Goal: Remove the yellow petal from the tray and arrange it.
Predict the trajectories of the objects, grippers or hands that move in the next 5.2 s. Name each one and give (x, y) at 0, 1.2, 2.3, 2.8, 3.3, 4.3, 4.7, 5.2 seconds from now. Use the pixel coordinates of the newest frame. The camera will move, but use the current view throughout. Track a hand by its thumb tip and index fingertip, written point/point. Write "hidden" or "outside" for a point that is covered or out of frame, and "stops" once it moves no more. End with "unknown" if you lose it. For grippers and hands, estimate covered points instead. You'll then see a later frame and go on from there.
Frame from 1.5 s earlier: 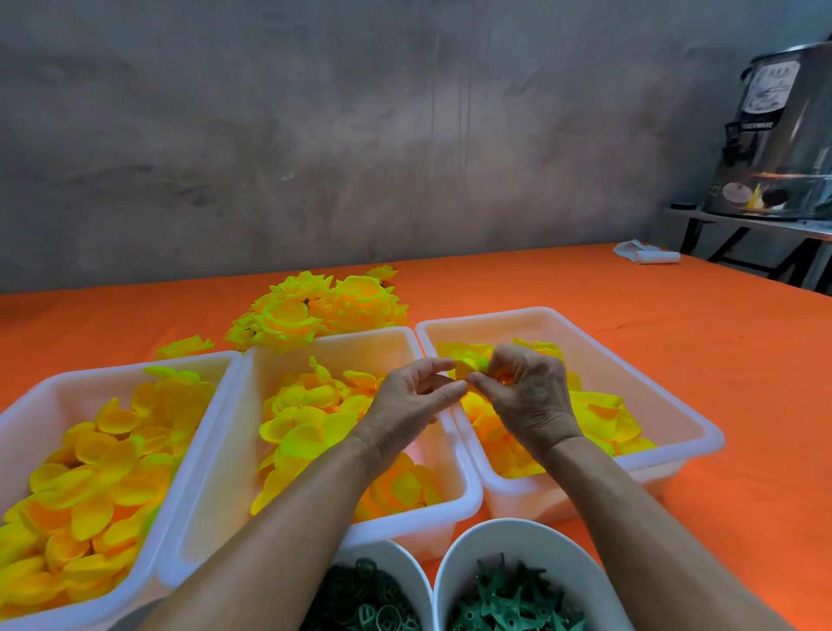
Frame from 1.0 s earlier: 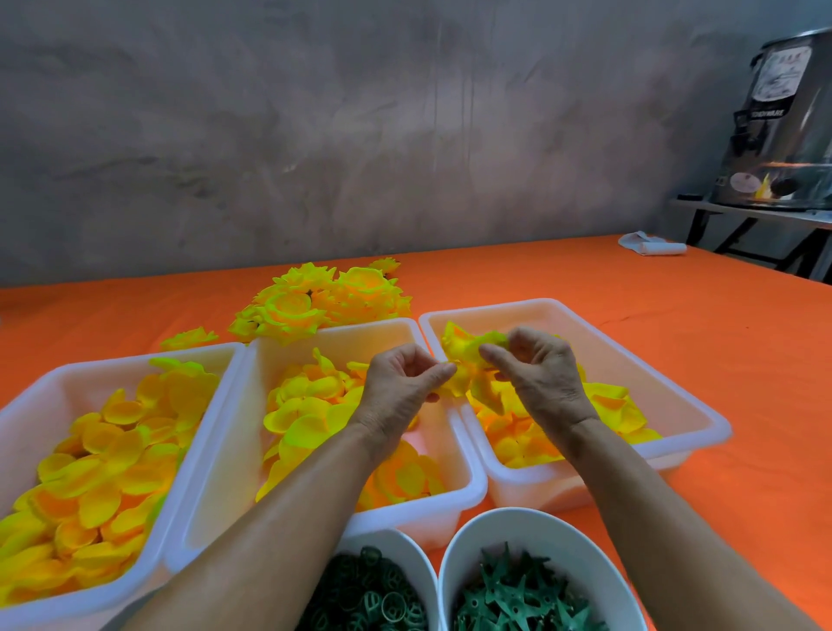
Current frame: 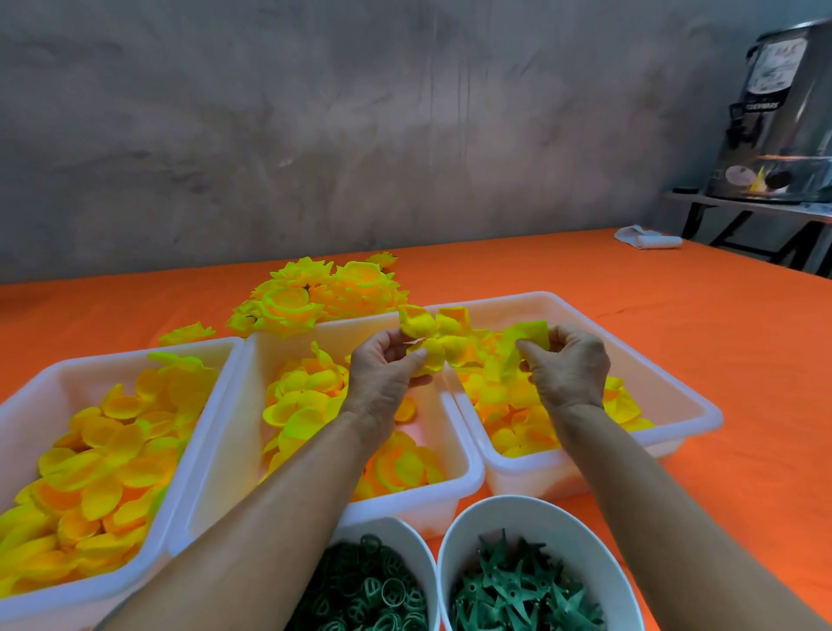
yellow four-lobed petal: (435, 337) (441, 348) (452, 352) (449, 348) (453, 341) (452, 339) (441, 329) (442, 328)
yellow-green fabric petal: (523, 345) hidden hidden (478, 334) (469, 326) (521, 324) (506, 340) (509, 349)
left hand: (429, 350)/(425, 330) (432, 348)/(427, 344) (446, 359)/(438, 349) (444, 370)/(447, 336) (453, 352)/(450, 347) (436, 349)/(428, 330) (428, 350)/(421, 332) (429, 350)/(421, 334)
right hand: (517, 342)/(520, 347) (453, 375)/(444, 357) (453, 377)/(461, 368) (481, 334)/(493, 350) (459, 351)/(465, 343) (509, 331)/(515, 331) (518, 333)/(512, 347) (527, 347)/(518, 332)

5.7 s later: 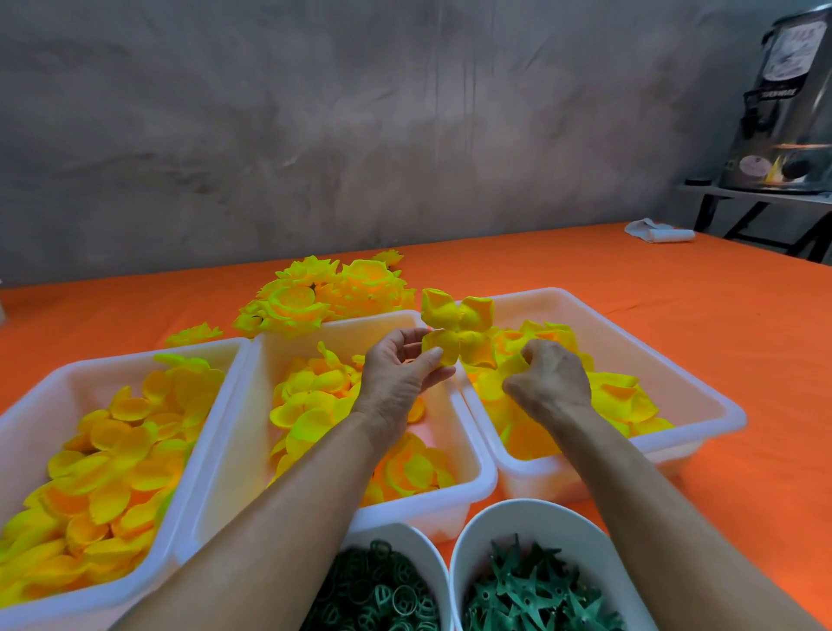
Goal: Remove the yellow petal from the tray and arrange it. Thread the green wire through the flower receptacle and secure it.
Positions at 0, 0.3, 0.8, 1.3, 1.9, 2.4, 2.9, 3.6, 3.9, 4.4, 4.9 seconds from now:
yellow four-lobed petal: (458, 328) (463, 331) (454, 325) (450, 327) (456, 329) (453, 326) (470, 340) hidden hidden hidden hidden
yellow-green petal stack: hidden hidden hidden hidden (556, 331) (550, 353) hidden hidden hidden hidden hidden
left hand: (441, 350)/(435, 333) (439, 345)/(433, 336) (432, 345)/(428, 334) (431, 346)/(426, 334) (435, 345)/(430, 334) (432, 342)/(428, 333) (446, 344)/(432, 331) (479, 374)/(495, 348) (432, 375)/(447, 347) outside/(188, 614) outside
right hand: (517, 377)/(513, 368) (512, 352)/(515, 323) (520, 321)/(510, 321) (510, 389)/(539, 352) (550, 352)/(554, 354) (545, 349)/(549, 359) (513, 370)/(538, 348) (533, 368)/(532, 375) (517, 373)/(515, 381) (330, 556)/(335, 578) outside

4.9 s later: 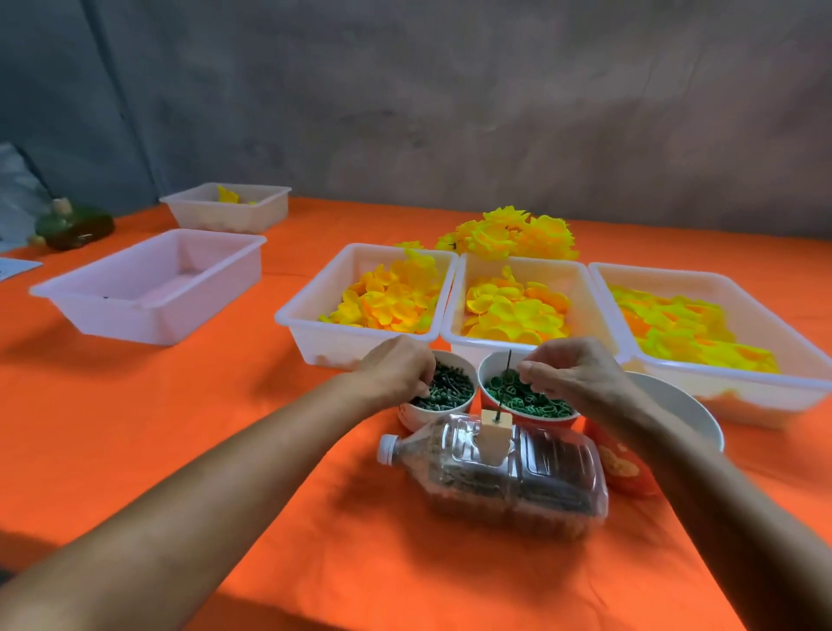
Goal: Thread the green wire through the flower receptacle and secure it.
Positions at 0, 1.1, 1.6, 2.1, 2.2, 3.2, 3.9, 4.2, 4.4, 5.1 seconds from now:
small green plastic stem piece: hidden (473, 314) hidden hidden hidden (520, 342) (513, 348) stops
left hand: (425, 389)/(425, 381) (467, 320)/(468, 301) (486, 298)/(477, 280) (507, 309)/(506, 322) (521, 340)/(517, 341) (520, 358)/(520, 356) (518, 360)/(517, 354) (525, 357)/(519, 356) (526, 359)/(519, 356) (503, 349)/(512, 356)
right hand: (519, 364)/(518, 379) (491, 320)/(490, 313) (486, 304)/(484, 297) (534, 309)/(527, 302) (547, 314)/(531, 308) (529, 348)/(518, 339) (523, 350)/(506, 344) (505, 357)/(503, 357) (505, 358)/(502, 359) (490, 360)/(501, 363)

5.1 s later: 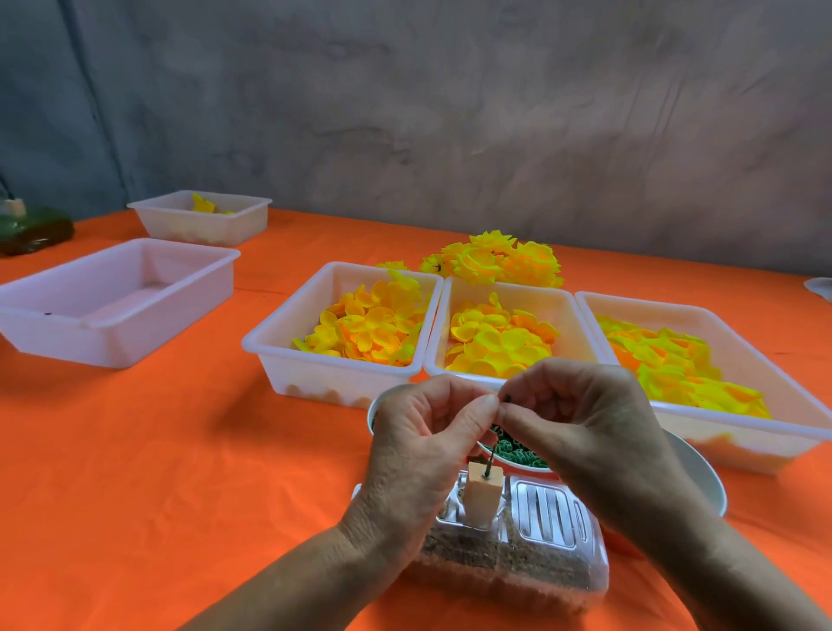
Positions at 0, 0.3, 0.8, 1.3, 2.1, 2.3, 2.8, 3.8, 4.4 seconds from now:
small green plastic stem piece: (503, 398) (505, 398) (506, 400) (508, 402) (509, 431) (507, 426) (502, 413) hidden hidden
left hand: (496, 398)/(507, 408) (499, 396)/(507, 408) (517, 401)/(515, 407) (520, 413)/(515, 404) (512, 431)/(517, 435) (509, 431)/(512, 440) (508, 427)/(510, 430) (434, 438)/(439, 422) (417, 425)/(431, 421)
right hand: (481, 410)/(495, 416) (485, 416)/(492, 417) (492, 415)/(495, 408) (505, 417)/(503, 407) (490, 408)/(493, 406) (487, 406)/(492, 411) (498, 398)/(491, 397) (462, 386)/(462, 386) (453, 402)/(450, 402)

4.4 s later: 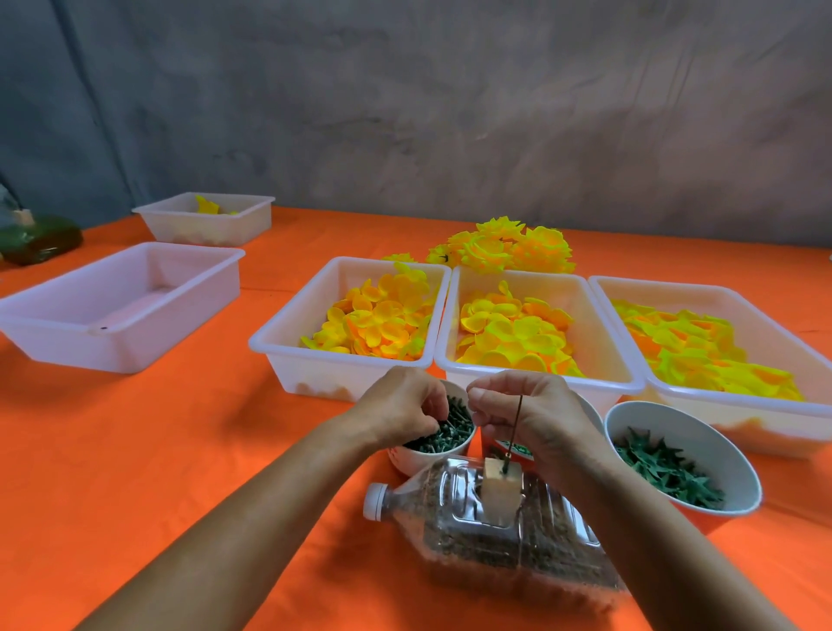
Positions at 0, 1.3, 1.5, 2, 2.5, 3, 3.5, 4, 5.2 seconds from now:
small green plastic stem piece: hidden hidden hidden hidden (494, 358) (549, 363) (548, 376) (531, 381) (523, 384)
left hand: (430, 420)/(444, 415) (428, 387)/(432, 378) (428, 393)/(431, 378) (436, 379)/(443, 362) (472, 354)/(481, 331) (536, 406)/(531, 393) (544, 410)/(532, 402) (540, 418)/(531, 406) (543, 411)/(529, 408)
right hand: (466, 396)/(462, 396) (450, 419)/(445, 416) (449, 416)/(442, 415) (464, 372)/(454, 370) (488, 367)/(483, 356) (556, 381)/(532, 370) (554, 402)/(529, 383) (528, 404)/(513, 389) (513, 399)/(514, 395)

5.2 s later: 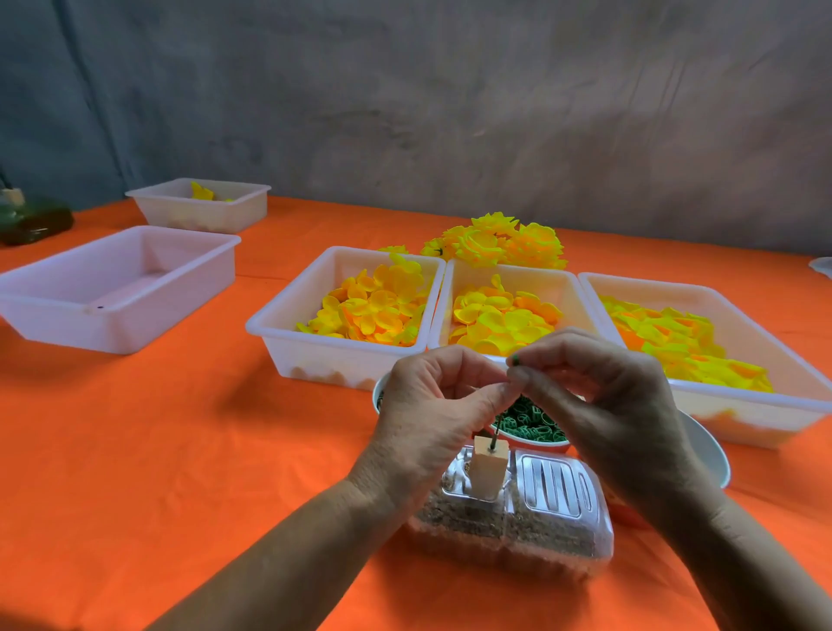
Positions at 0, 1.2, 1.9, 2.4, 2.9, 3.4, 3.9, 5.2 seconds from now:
left hand: (531, 386)/(519, 385) (528, 386)/(520, 380) (527, 389)/(518, 382) (512, 378)/(513, 368) (525, 358)/(525, 358) (520, 344)/(514, 357) (519, 352)/(517, 358) (512, 378)/(514, 381)
right hand: (504, 377)/(505, 372) (513, 371)/(498, 373) (515, 377)/(503, 378) (515, 370)/(503, 366) stops

